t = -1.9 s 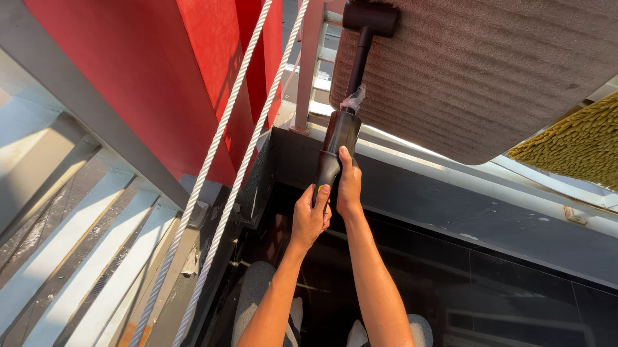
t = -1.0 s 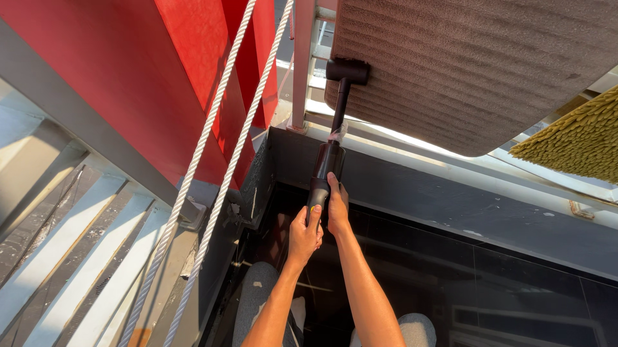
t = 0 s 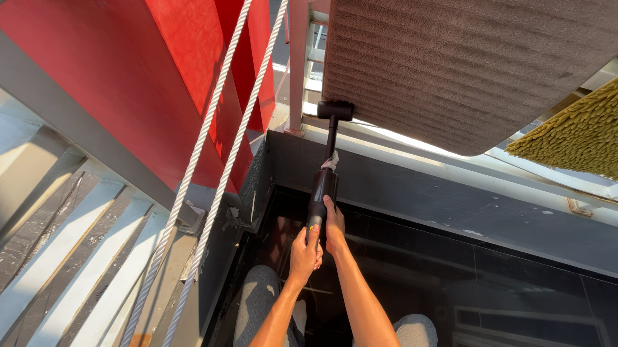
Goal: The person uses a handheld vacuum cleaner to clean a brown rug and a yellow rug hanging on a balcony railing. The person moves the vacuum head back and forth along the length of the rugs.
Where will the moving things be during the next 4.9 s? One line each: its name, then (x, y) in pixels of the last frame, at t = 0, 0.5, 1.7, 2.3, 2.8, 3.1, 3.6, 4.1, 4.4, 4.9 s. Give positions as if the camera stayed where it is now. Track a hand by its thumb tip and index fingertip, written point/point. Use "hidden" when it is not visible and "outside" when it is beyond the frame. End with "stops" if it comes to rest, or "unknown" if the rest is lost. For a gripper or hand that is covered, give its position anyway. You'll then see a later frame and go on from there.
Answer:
black handheld vacuum cleaner: (325, 185) (335, 205) (367, 123) (359, 139) (352, 161) (348, 174) (346, 186) (342, 194) (342, 201) (371, 180)
left hand: (316, 226)/(317, 243) (323, 258)/(322, 275) (361, 185)/(358, 201) (356, 199)/(356, 208) (352, 222)/(349, 229) (348, 231)/(343, 239) (347, 239)/(343, 246) (342, 245)/(339, 251) (344, 253)/(340, 259) (370, 250)/(367, 250)
right hand: (328, 198)/(319, 207) (337, 221)/(324, 221) (367, 140)/(351, 145) (355, 152)/(340, 160) (344, 172)/(340, 174) (339, 186)/(338, 185) (337, 198)/(336, 198) (333, 205)/(333, 207) (334, 212)/(333, 215) (362, 192)/(358, 190)

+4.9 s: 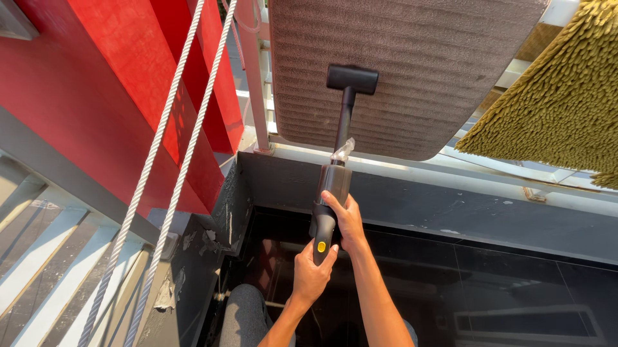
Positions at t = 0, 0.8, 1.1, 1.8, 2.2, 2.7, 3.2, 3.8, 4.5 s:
black handheld vacuum cleaner: (334, 183) (370, 121) (371, 121) (366, 133) (361, 155) (355, 175) (353, 189) (348, 202) (350, 211)
left hand: (338, 247)/(336, 248) (374, 190)/(371, 193) (371, 192)/(368, 192) (369, 198)/(365, 201) (365, 217)/(358, 223) (359, 233)/(354, 239) (356, 243)/(352, 247) (354, 251)/(349, 257) (357, 267)/(352, 273)
right hand: (325, 195)/(325, 194) (361, 130)/(357, 136) (363, 132)/(359, 137) (360, 143)/(353, 149) (355, 165)/(348, 171) (350, 183)/(344, 189) (347, 197)/(343, 200) (342, 209)/(339, 215) (343, 218)/(339, 224)

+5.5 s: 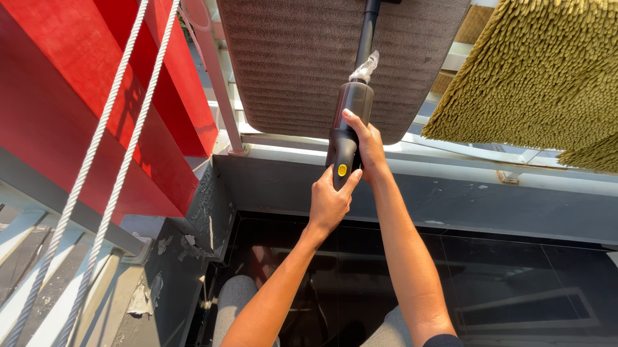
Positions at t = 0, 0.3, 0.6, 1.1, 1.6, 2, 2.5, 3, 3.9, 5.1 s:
black handheld vacuum cleaner: (353, 106) (350, 130) (348, 144) (346, 164) (341, 181) (339, 190) (338, 201) (337, 212) (402, 103) (382, 153)
left hand: (360, 172)/(354, 180) (359, 191)/(352, 197) (357, 202)/(352, 208) (353, 218)/(348, 224) (348, 230)/(343, 237) (347, 236)/(342, 243) (344, 245)/(340, 252) (342, 258)/(340, 263) (408, 174)/(397, 182) (394, 209)/(387, 215)
right hand: (349, 113)/(344, 123) (346, 138)/(340, 146) (345, 152)/(339, 162) (341, 170)/(337, 180) (337, 187)/(334, 195) (335, 195)/(332, 203) (333, 206)/(330, 215) (332, 220)/(329, 229) (397, 112)/(387, 122) (379, 159)/(367, 170)

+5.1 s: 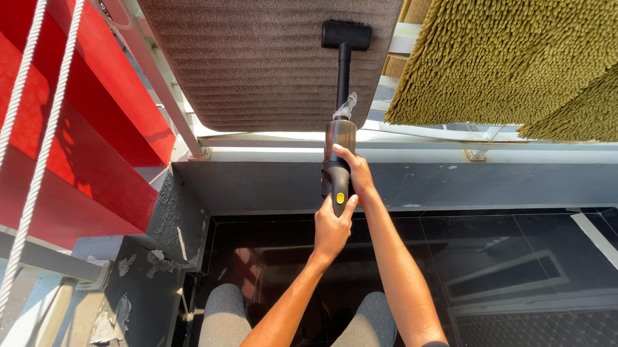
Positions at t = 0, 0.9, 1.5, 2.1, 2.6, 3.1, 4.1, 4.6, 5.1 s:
black handheld vacuum cleaner: (340, 141) (335, 175) (334, 191) (332, 202) (340, 213) (359, 188) (389, 118) (377, 144) (368, 168)
left hand: (357, 198)/(351, 205) (351, 223)/(347, 232) (349, 236)/(346, 243) (346, 245)/(342, 256) (333, 235)/(322, 246) (364, 206)/(352, 200) (397, 134)/(385, 134) (383, 159)/(371, 160) (374, 180)/(364, 182)
right hand: (338, 148)/(330, 159) (333, 181)/(330, 190) (331, 196)/(328, 205) (330, 209)/(327, 219) (340, 219)/(336, 228) (384, 205)/(375, 201) (395, 175)/(385, 187) (382, 194)/(375, 206) (373, 210)/(368, 222)

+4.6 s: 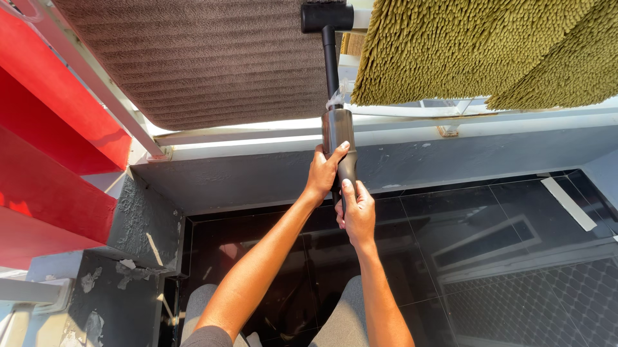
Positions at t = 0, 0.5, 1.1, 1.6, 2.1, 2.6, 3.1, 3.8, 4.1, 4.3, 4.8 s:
black handheld vacuum cleaner: (338, 129) (333, 155) (332, 171) (333, 181) (333, 190) (336, 198) (348, 100) outside outside outside outside
left hand: (345, 144)/(336, 147) (340, 167)/(332, 170) (339, 181)/(332, 186) (339, 192)/(331, 196) (339, 200)/(333, 203) (343, 210)/(335, 211) (358, 116)/(342, 122) outside/(357, 25) outside/(337, 27) outside/(336, 22) outside
right hand: (347, 181)/(342, 195) (341, 198)/(337, 212) (340, 210)/(338, 225) (341, 219)/(337, 231) (340, 226)/(337, 240) (343, 243)/(339, 254) (336, 207)/(346, 184) (331, 43)/outside outside outside outside

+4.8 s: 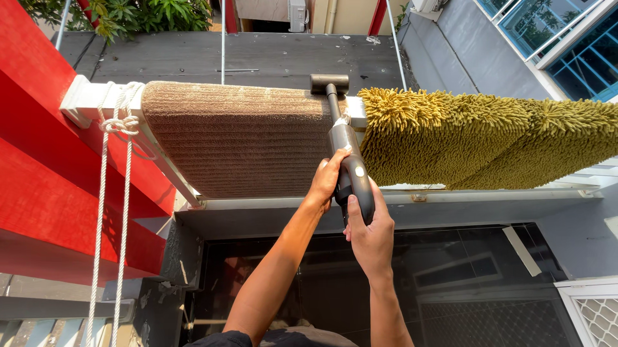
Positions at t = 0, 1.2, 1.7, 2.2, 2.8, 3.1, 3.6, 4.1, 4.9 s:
black handheld vacuum cleaner: (344, 142) (343, 171) (335, 145) (334, 138) (345, 163) (341, 178) (324, 183) (319, 161) (319, 150)
left hand: (346, 148)/(347, 160) (343, 177)/(342, 188) (338, 149)/(350, 167) (333, 141)/(343, 158) (345, 166)/(354, 184) (340, 183)/(352, 199) (324, 187)/(336, 207) (319, 166)/(333, 184) (320, 156)/(331, 175)
right hand: (351, 197)/(360, 175) (350, 238)/(361, 211) (334, 202)/(333, 202) (343, 169)/(331, 179) (358, 202)/(345, 214) (354, 223)/(342, 235) (341, 226)/(325, 242) (330, 199)/(317, 215) (330, 188)/(319, 203)

